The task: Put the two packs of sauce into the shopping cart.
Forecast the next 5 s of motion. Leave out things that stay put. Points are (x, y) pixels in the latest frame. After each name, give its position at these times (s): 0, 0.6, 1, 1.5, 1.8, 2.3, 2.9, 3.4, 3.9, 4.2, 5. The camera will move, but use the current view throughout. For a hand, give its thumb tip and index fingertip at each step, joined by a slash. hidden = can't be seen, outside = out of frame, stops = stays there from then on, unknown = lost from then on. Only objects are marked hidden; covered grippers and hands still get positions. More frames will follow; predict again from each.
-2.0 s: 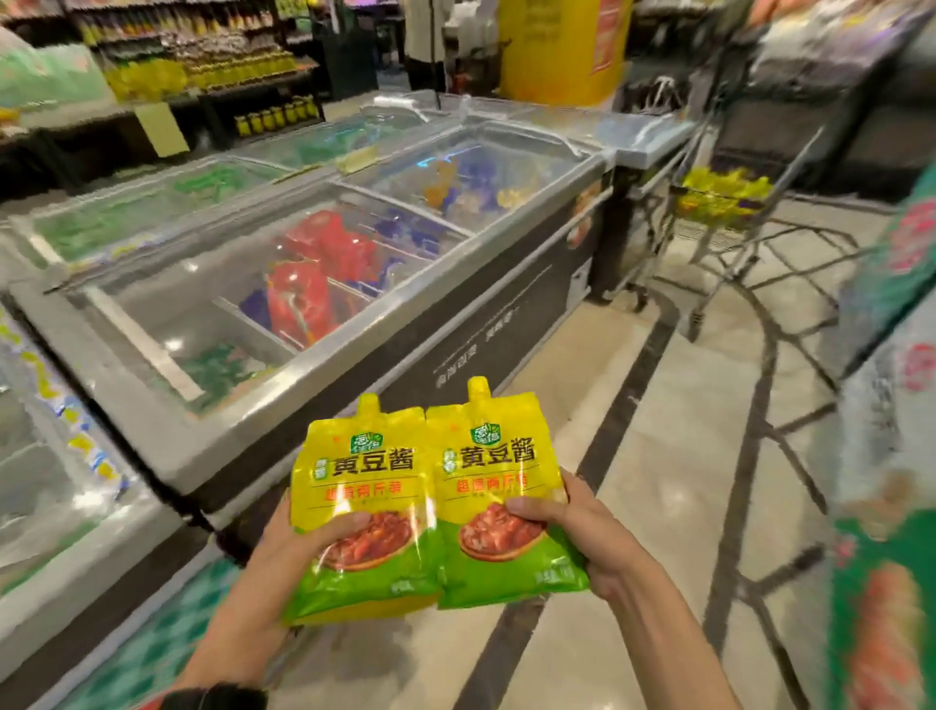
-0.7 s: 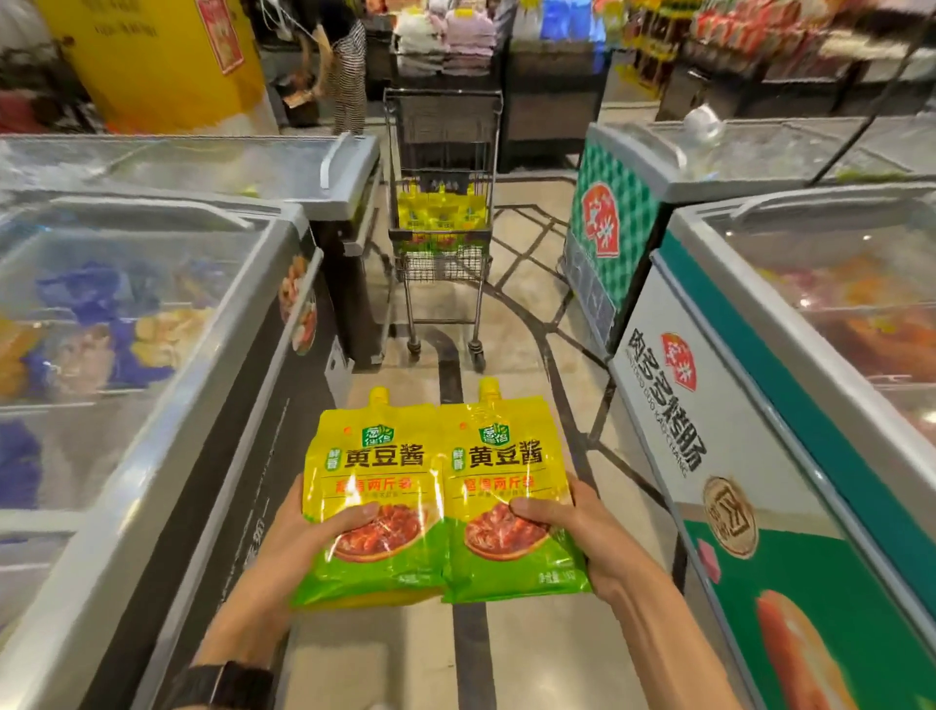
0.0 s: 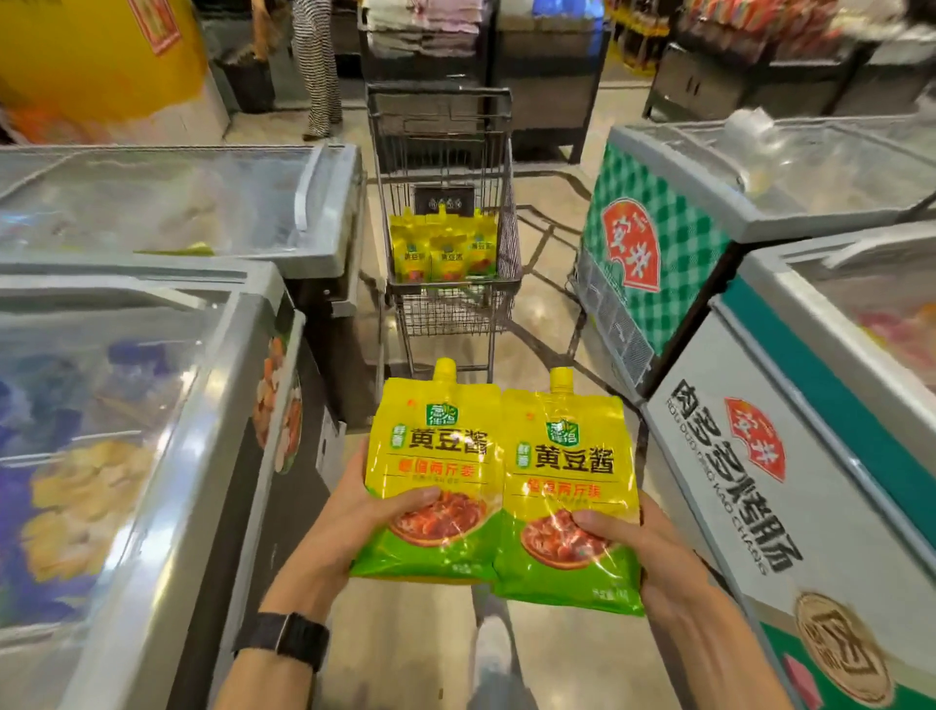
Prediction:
yellow soybean paste pouch: (434, 479) (445, 288) (430, 227) (425, 203) (432, 226) (428, 258) (424, 257) (421, 257) (422, 259) (424, 258) hidden
yellow soybean paste pouch: (567, 498) (528, 288) (493, 222) (475, 206) (470, 232) (465, 271) (458, 262) (449, 256) (445, 257) (448, 258) hidden
left hand: (440, 506)/(413, 439) (450, 275)/(424, 282) (430, 215)/(415, 225) (428, 195)/(413, 202) (436, 224)/(420, 221) (424, 262)/(424, 261) (412, 252)/(421, 253) (405, 249)/(417, 251) (415, 253)/(419, 254) (418, 253)/(419, 254) (549, 174)/(567, 145)
right hand: (578, 550)/(568, 486) (529, 288)/(528, 291) (493, 221)/(499, 230) (470, 205)/(478, 213) (467, 239)/(470, 232) (469, 273)/(470, 267) (461, 260)/(457, 255) (441, 251)/(441, 250) (446, 255)/(444, 251) (456, 257)/(454, 240) (573, 197)/(609, 177)

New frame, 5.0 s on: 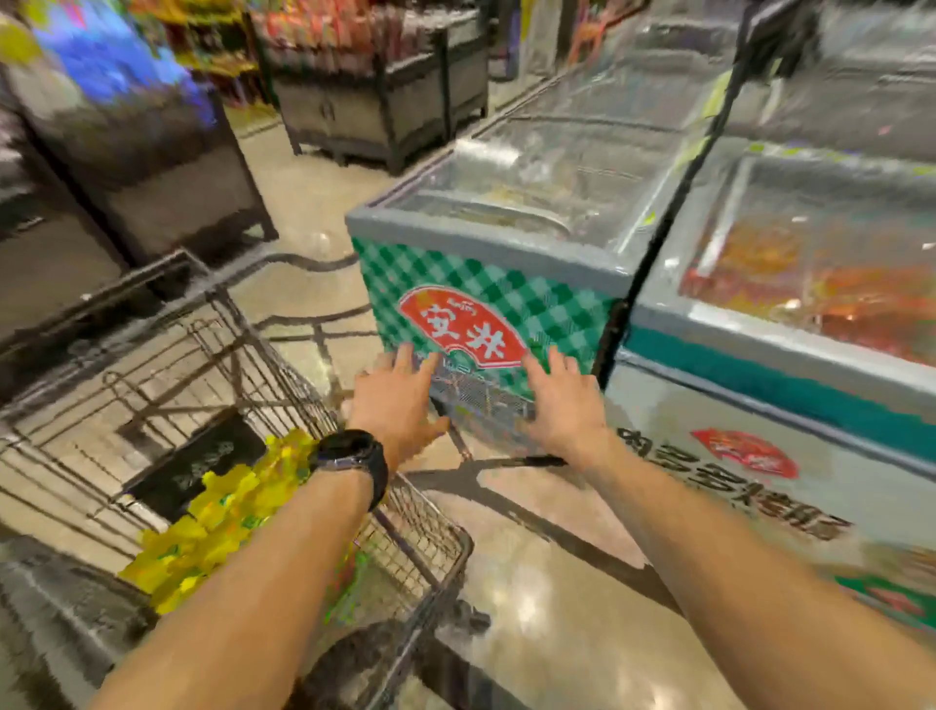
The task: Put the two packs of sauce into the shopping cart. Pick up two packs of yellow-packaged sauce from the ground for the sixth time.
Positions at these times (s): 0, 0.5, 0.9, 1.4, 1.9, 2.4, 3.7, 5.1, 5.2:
left hand: (452, 415)/(436, 348) (905, 510)/(933, 432) outside outside unknown
right hand: (507, 417)/(527, 355) outside outside unknown

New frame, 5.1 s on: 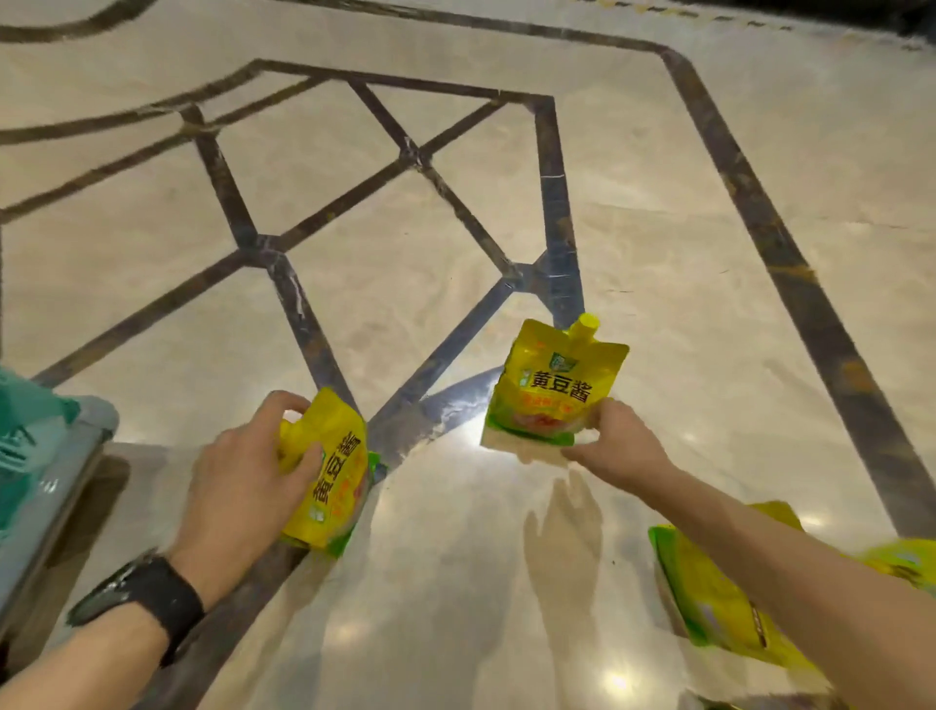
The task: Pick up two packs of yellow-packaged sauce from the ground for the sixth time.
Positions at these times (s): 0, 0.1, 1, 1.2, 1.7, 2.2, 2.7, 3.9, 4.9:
yellow soybean paste pouch: (329, 473) (326, 475) (326, 489) (324, 484) (341, 484) (344, 499) (349, 503) (384, 523) (366, 473)
yellow soybean paste pouch: (553, 384) (553, 383) (517, 479) (523, 487) (527, 483) (528, 476) (490, 504) (491, 514) (563, 463)
left hand: (322, 443)/(310, 411) (320, 447)/(309, 415) (295, 495)/(294, 439) (308, 506)/(303, 441) (337, 498)/(330, 450) (356, 518)/(346, 483) (352, 527)/(315, 473) (388, 541)/(350, 504) (363, 497)/(333, 433)
right hand: (561, 447)/(582, 431) (567, 433)/(601, 416) (540, 447)/(543, 457) (544, 504)/(544, 477) (529, 516)/(531, 465) (527, 494)/(529, 447) (490, 505)/(494, 491) (492, 522)/(485, 502) (578, 503)/(560, 460)

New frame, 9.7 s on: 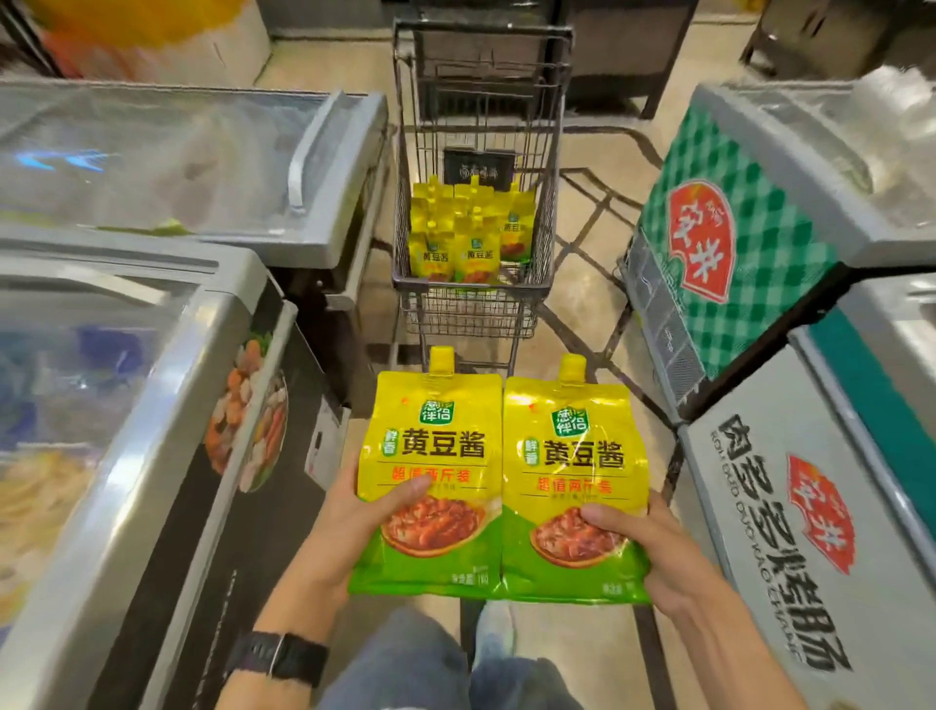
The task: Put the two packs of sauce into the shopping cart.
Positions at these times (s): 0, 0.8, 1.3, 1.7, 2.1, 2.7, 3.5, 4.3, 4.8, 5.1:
yellow soybean paste pouch: (431, 483) (420, 207) (438, 215) (439, 252) (442, 252) (438, 258) stops
yellow soybean paste pouch: (573, 489) (504, 236) (499, 226) (484, 276) (481, 268) stops
yellow soybean paste pouch: hidden (475, 232) (475, 232) (475, 232) (475, 232) (475, 232) (475, 232) (473, 224) (468, 200) (468, 200)
left hand: (436, 502)/(415, 445) (415, 203)/(408, 211) (437, 221)/(428, 208) (431, 261)/(427, 251) (437, 261)/(442, 246) (421, 250)/(429, 254) (445, 209)/(442, 204) (429, 226)/(438, 230) (425, 226)/(434, 231) (420, 220)/(428, 227)
right hand: (602, 563)/(574, 489) (496, 211)/(514, 222) (497, 213)/(506, 212) (486, 271)/(494, 265) (484, 267)/(481, 249) (472, 248)/(472, 248) (481, 207)/(483, 210) (470, 219)/(475, 217) (470, 208)/(474, 204) (470, 231)/(465, 222)

